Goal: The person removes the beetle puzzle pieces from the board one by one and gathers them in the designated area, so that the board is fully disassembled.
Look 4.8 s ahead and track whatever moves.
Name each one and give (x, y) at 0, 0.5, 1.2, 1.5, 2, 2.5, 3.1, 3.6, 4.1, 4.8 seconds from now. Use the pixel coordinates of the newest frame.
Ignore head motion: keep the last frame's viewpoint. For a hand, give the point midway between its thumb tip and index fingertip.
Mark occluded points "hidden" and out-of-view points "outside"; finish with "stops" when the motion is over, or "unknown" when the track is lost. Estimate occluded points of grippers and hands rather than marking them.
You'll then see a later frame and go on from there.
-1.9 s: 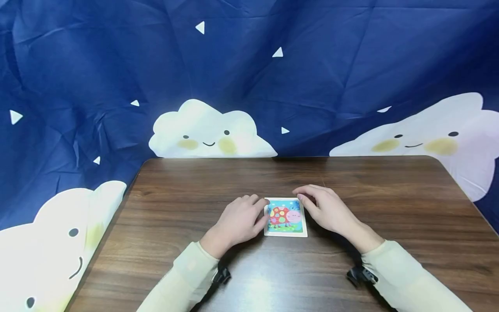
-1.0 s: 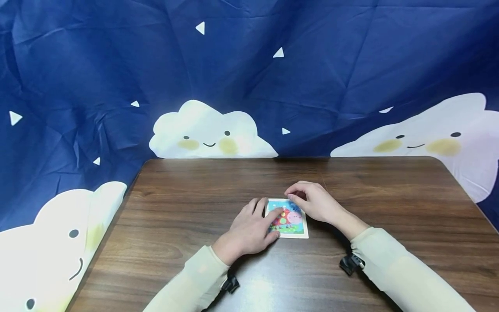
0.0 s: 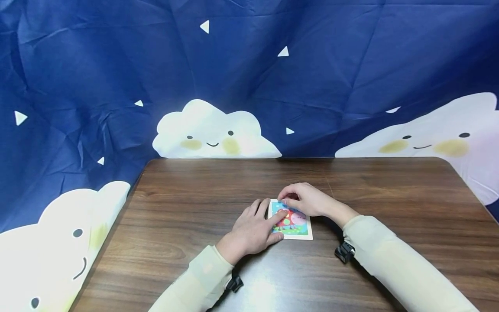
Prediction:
light blue corner puzzle piece with yellow tab: (278, 206) (278, 206) (278, 206) (278, 206) (278, 206) (277, 205) (277, 205) (277, 204) (281, 200) (299, 192)
right hand: (287, 202) (284, 202) (282, 204) (283, 204) (283, 204) (282, 202) (280, 202) (282, 203) (287, 198) (304, 189)

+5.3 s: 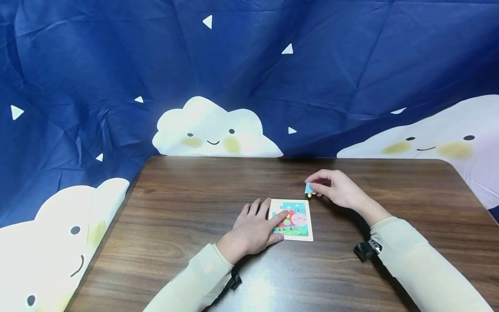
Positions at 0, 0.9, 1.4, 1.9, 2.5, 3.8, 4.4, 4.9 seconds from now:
right hand: (315, 185) (320, 180) (323, 184) (322, 185) (322, 184) (298, 198) (292, 204) (290, 205)

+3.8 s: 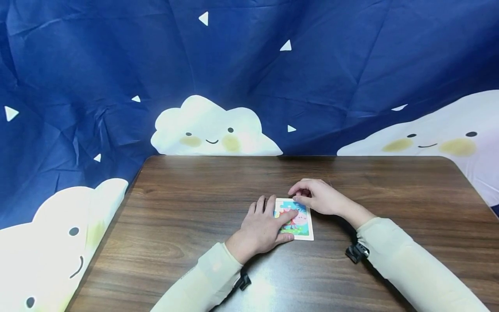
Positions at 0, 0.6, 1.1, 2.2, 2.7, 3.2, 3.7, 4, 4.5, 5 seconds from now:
light blue edge puzzle piece with red marks: (290, 205) (287, 206) (286, 207) (288, 203) (288, 203) (289, 200) (293, 198) (296, 196) (303, 195) (310, 192)
right hand: (298, 197) (292, 203) (290, 204) (292, 200) (294, 201) (294, 197) (299, 195) (302, 194) (308, 191) (315, 188)

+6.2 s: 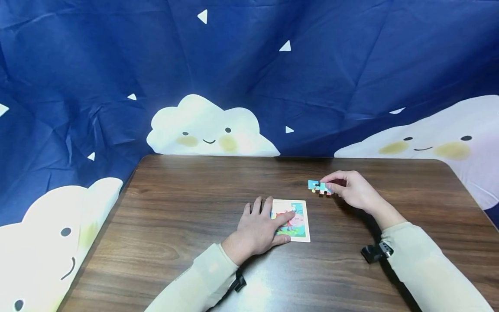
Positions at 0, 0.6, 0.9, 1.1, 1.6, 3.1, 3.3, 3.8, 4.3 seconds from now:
right hand: (329, 184) (332, 182) (333, 181) (333, 180) (335, 185) (310, 202) (305, 206) (302, 207) (300, 209)

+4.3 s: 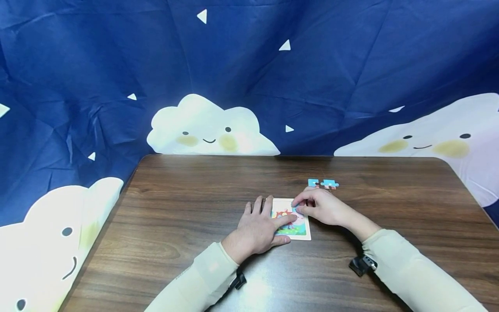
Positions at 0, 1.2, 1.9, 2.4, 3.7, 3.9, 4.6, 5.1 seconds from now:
blue corner puzzle piece with antennae: (296, 208) (296, 209) (297, 209) (299, 208) (301, 204) (305, 200) (321, 195) (333, 191)
right hand: (300, 208) (299, 208) (301, 209) (303, 206) (306, 201) (309, 197) (328, 190) (339, 186)

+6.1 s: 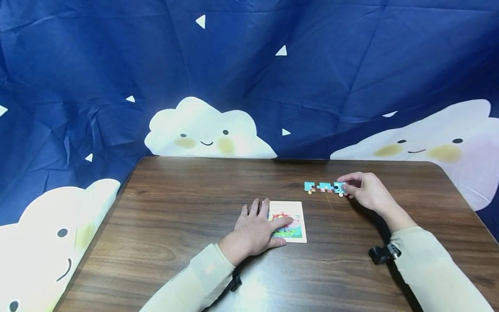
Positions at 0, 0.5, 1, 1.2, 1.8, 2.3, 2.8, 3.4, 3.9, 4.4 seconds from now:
left hand: (295, 230) (295, 230) (295, 230) (295, 230) (294, 230) (292, 229) (290, 228) (286, 229) (280, 233) (280, 236)
right hand: (346, 184) (346, 184) (347, 184) (345, 187) (345, 187) (342, 187) (333, 192) (318, 197) (304, 203) (292, 205)

